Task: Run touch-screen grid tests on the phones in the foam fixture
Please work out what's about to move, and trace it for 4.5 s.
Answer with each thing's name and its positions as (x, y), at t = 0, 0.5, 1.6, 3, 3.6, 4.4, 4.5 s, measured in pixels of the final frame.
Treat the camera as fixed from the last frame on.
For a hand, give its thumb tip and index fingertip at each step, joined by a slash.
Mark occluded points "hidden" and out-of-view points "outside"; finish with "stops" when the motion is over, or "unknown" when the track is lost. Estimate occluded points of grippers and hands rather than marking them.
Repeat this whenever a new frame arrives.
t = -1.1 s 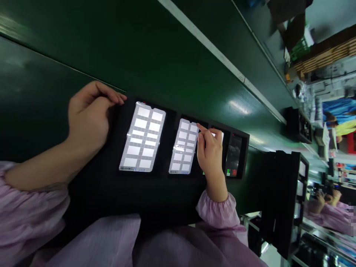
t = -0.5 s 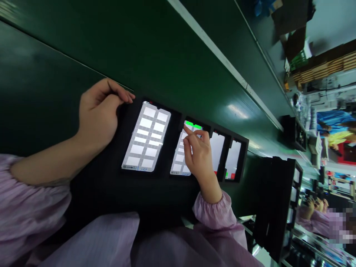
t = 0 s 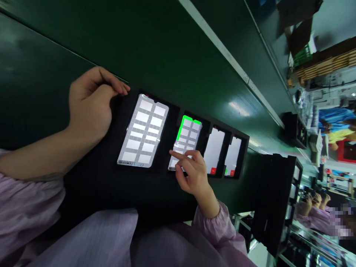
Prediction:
right hand: (179, 162)/(172, 168) (179, 158)/(178, 168) (196, 169)/(194, 181) (203, 143)/(199, 154) (195, 170)/(194, 183) (193, 176)/(193, 189) (190, 176)/(191, 189)

